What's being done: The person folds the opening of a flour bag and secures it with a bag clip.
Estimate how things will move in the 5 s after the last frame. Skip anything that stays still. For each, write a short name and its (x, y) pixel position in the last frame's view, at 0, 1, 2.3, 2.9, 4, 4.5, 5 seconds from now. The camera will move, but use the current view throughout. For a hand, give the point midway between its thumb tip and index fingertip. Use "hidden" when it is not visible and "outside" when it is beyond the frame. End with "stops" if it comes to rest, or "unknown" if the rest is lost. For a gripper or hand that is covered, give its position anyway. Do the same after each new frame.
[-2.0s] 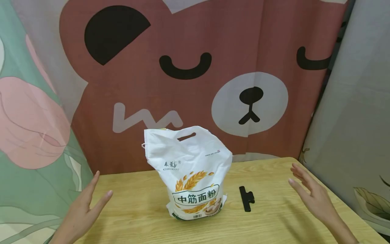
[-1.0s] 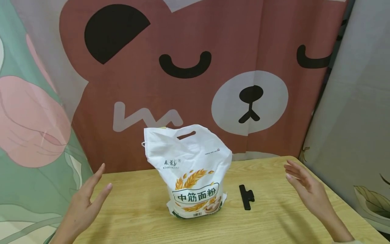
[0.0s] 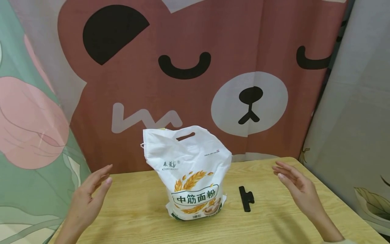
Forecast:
left hand: (112, 173) (113, 167) (121, 165) (127, 163) (134, 160) (140, 159) (141, 159)
right hand: (281, 170) (273, 169) (269, 170) (265, 171) (260, 172) (257, 171) (254, 172)

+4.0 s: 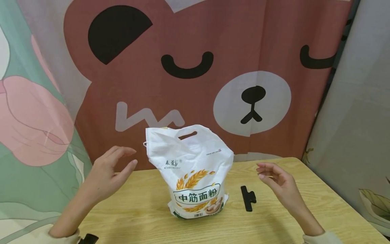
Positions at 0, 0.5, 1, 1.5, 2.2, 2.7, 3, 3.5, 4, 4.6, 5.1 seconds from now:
left hand: (136, 158) (143, 158) (144, 158) (149, 155) (154, 154) (157, 154) (160, 154) (166, 154) (169, 153) (172, 147) (175, 142)
right hand: (262, 171) (259, 171) (256, 172) (254, 172) (251, 172) (251, 169) (249, 168) (248, 167) (246, 168) (244, 165) (242, 161)

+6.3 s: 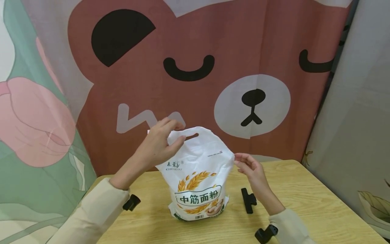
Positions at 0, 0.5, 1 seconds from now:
left hand: (186, 134) (190, 132) (193, 133)

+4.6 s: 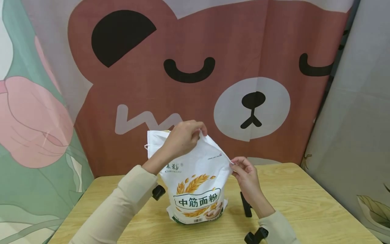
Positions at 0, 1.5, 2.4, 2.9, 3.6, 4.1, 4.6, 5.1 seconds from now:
left hand: (203, 134) (210, 142) (209, 142) (207, 142) (207, 142) (205, 144) (202, 147) (203, 148)
right hand: (233, 163) (228, 156) (230, 160) stops

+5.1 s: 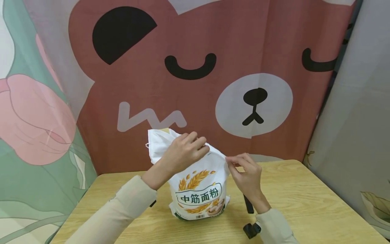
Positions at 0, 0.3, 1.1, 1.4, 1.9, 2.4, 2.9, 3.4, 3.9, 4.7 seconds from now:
right hand: (229, 160) (229, 161) (235, 164) (239, 164) (244, 169) (246, 177) (250, 185) (253, 189) (253, 193) (255, 197)

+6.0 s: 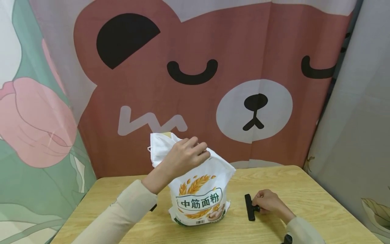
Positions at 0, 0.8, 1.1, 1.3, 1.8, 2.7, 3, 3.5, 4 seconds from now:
black bag clip: (250, 207) (250, 207) (250, 209) (250, 208) (249, 205) (247, 202) (247, 201) (248, 198) (247, 193)
right hand: (256, 203) (253, 204) (253, 204) (253, 204) (254, 201) (252, 198) (251, 196) (253, 194) (254, 190)

